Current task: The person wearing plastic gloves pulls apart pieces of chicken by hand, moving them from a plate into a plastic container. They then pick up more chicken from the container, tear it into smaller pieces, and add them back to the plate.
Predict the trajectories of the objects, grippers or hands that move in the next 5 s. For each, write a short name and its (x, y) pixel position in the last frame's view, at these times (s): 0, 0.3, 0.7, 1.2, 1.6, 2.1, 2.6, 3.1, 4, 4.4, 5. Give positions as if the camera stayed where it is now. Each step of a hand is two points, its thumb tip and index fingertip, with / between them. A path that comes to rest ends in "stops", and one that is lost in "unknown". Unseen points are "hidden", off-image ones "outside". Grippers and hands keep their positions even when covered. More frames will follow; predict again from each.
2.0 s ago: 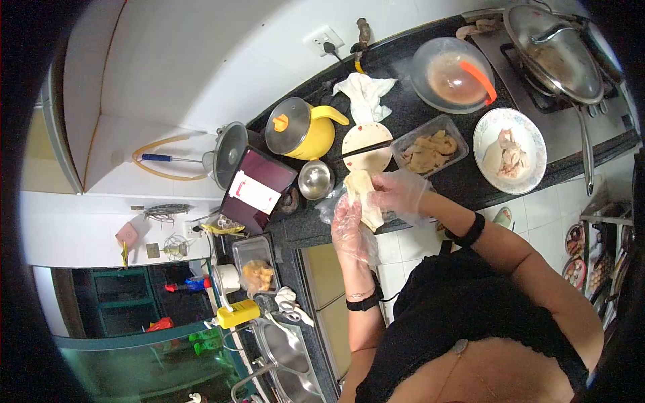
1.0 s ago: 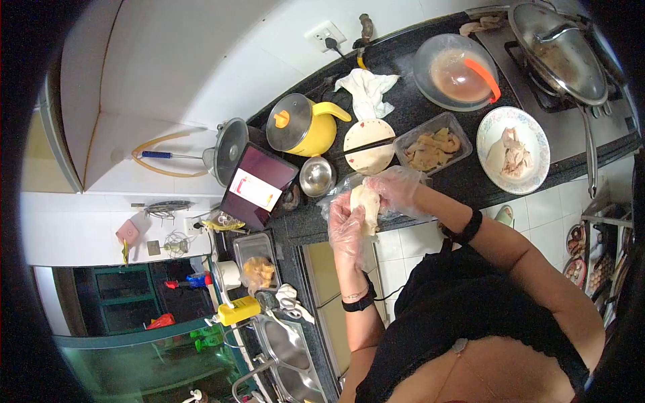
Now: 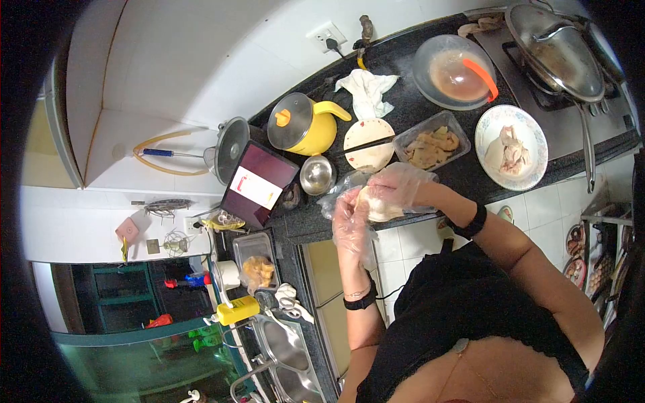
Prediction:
pale chicken piece with yellow skin: (377, 207) (377, 212) (375, 209) (372, 212) (374, 208) (386, 196) (363, 189) (365, 197) (394, 172) (408, 168) (511, 127)
small chicken bone scrap: hidden hidden hidden hidden (329, 214) (345, 205) (352, 197) (358, 202) (357, 201) (359, 198) (363, 202)
left hand: (365, 200)/(363, 196) (365, 201)/(364, 202) (360, 203)/(360, 204) (355, 198)/(354, 200) (314, 209)/(315, 211) (324, 199)/(327, 202) (344, 195)/(340, 195) (365, 197)/(361, 195) (350, 204)/(352, 203) (361, 201)/(351, 197) (442, 177)/(438, 166)
right hand: (375, 192)/(376, 187) (373, 200)/(379, 197) (372, 188)/(376, 190) (375, 206)/(373, 196) (378, 195)/(383, 196) (382, 196)/(380, 191) (367, 199)/(365, 191) (375, 196)/(372, 188) (383, 188)/(382, 190) (397, 187)/(396, 183) (509, 136)/(508, 120)

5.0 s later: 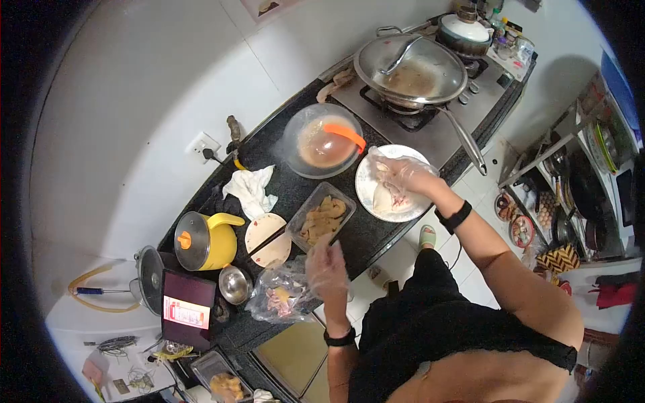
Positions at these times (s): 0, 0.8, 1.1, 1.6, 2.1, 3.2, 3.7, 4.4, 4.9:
pale chicken piece with yellow skin: (383, 168) (402, 184) (406, 181) (409, 180) (409, 183) (397, 185) (397, 179) stops
left hand: (336, 246)/(328, 239) (404, 186)/(402, 180) (399, 181)/(397, 176) (400, 187)/(402, 179) (408, 193)/(407, 180) (393, 194)/(392, 190) (402, 196)/(402, 187) (311, 251)/(309, 248) (310, 243)/(303, 233)
right hand: (383, 178)/(378, 163) (408, 161)/(394, 173) (414, 183)/(412, 180) (418, 174)/(413, 175) (419, 171)/(414, 166) (405, 170)/(403, 169) (408, 170)/(406, 166) (324, 217)/(322, 213) (328, 216)/(326, 210)

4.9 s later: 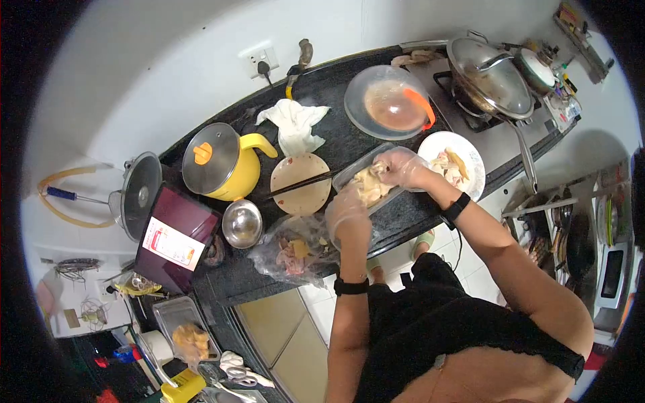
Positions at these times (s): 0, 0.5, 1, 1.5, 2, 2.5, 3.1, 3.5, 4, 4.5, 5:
bony golden chicken foot piece: (379, 170) (389, 168) (388, 167) (385, 178) (393, 179) (408, 191) (411, 181) (415, 182) (415, 190) (412, 179) (422, 180)
left hand: (362, 199)/(356, 186) (355, 193)/(351, 188) (375, 189)/(364, 181) (384, 184)/(383, 170) (409, 198)/(407, 179) (415, 195)/(420, 189) (414, 192)/(414, 190) (418, 195)/(406, 182) (418, 202)/(404, 186) (415, 189)/(399, 179) (421, 184)/(401, 188)
right hand: (384, 177)/(382, 171) (399, 156)/(393, 152) (405, 181)/(404, 171) (409, 205)/(408, 203) (411, 226)/(395, 210) (410, 185)/(406, 173) (417, 167)/(408, 169) (422, 158)/(411, 168) (416, 173)/(409, 180) (423, 168)/(410, 170) (429, 183)/(429, 179)

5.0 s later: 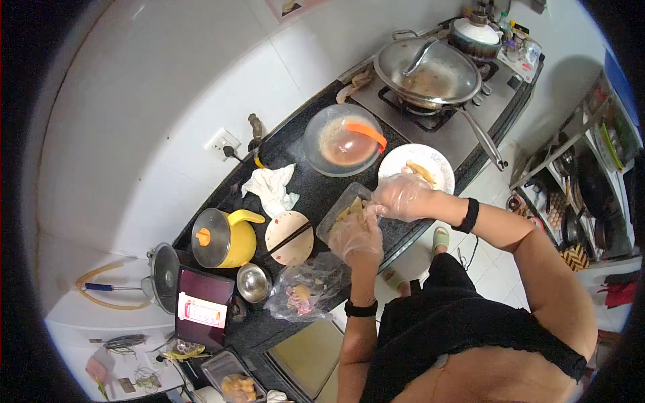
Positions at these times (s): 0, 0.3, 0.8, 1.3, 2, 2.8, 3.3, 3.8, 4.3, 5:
bony golden chicken foot piece: (371, 210) (371, 210) (369, 217) (364, 211) (365, 202) hidden hidden (379, 199) (390, 202) (378, 192)
left hand: (372, 213)/(359, 221) (364, 214)/(365, 216) (368, 218)/(362, 215) (367, 213)/(365, 207) (351, 204)/(362, 199) (381, 213)/(367, 197) (365, 206)/(355, 197) (380, 201)/(380, 193) (381, 192)/(395, 190) (349, 221)/(344, 219)
right hand: (379, 209)/(381, 204) (371, 208)/(373, 211) (372, 203)/(359, 203) (365, 209)/(357, 203) (377, 209)/(377, 197) (349, 202)/(362, 206) (359, 207)/(364, 205) (381, 186)/(376, 204) (399, 182)/(395, 188) (391, 175)/(390, 182)

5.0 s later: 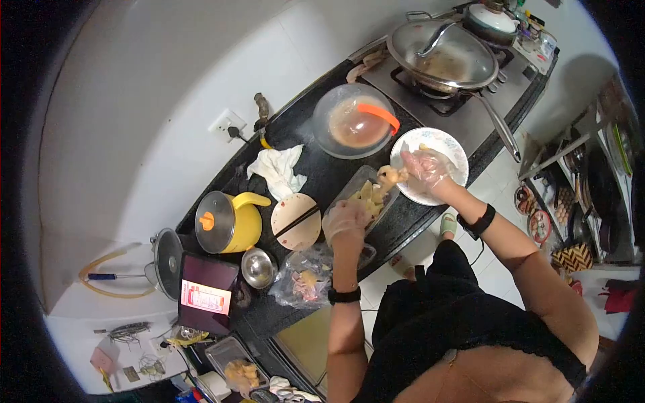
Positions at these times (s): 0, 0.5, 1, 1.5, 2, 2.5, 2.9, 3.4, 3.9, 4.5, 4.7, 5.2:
bony golden chicken foot piece: (391, 176) (377, 176) (422, 155) (449, 142) (449, 154) (375, 197) hidden hidden hidden hidden hidden hidden
bunch of yellow chicken skin and meat: (369, 199) (369, 203) (338, 204) (408, 172) (427, 191) stops
yellow chicken wing piece: hidden hidden (369, 199) (369, 199) (360, 199) (350, 200) (352, 213) (380, 196) (388, 183) (385, 182) (385, 182) (377, 188)
left hand: (360, 206)/(354, 203) (368, 213)/(359, 208) (338, 202)/(336, 193) (414, 183)/(401, 155) (373, 196)/(370, 195) (343, 204)/(342, 194) (352, 213)/(358, 200) (381, 203)/(376, 199) (384, 200)/(396, 205) (375, 191)/(374, 187) (377, 194)/(372, 186) (371, 195)/(377, 188)
right hand: (405, 159)/(403, 166) (392, 155)/(401, 170) (435, 138)/(439, 151) (467, 134)/(465, 148) (465, 147)/(462, 147) (389, 181)/(385, 184) (360, 197)/(352, 184) (379, 175)/(380, 175) (398, 156)/(402, 171) (406, 168)/(400, 172) (410, 176)/(401, 172) (423, 161)/(417, 158)

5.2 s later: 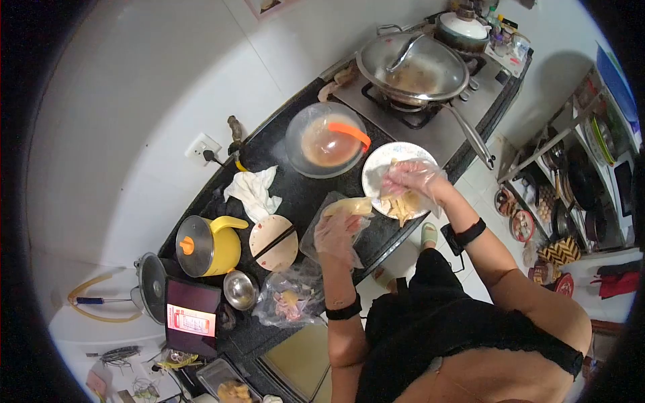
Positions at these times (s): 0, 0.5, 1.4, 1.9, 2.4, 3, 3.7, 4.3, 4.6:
bunch of yellow chicken skin and meat: (400, 205) (400, 205) (400, 205) (400, 205) (400, 205) (400, 205) (397, 203) (398, 191) (406, 188)
yellow chicken wing piece: (349, 207) (359, 210) (375, 186) (370, 181) (382, 176) (365, 187) (294, 288) (305, 280) (305, 280)
left hand: (343, 215)/(349, 207) (354, 208)/(356, 209) (370, 182)/(366, 180) (366, 179)/(360, 178) (383, 175)/(378, 172) (357, 182)/(355, 184) (296, 291)/(287, 285) (352, 233)/(343, 220) (401, 189)/(393, 178)
right hand: (393, 177)/(388, 174) (376, 212)/(368, 203) (391, 180)/(388, 181) (397, 166)/(393, 169) (400, 181)/(396, 179) (411, 162)/(406, 163) (400, 199)/(390, 190) (405, 179)/(396, 173) (407, 170)/(402, 170)

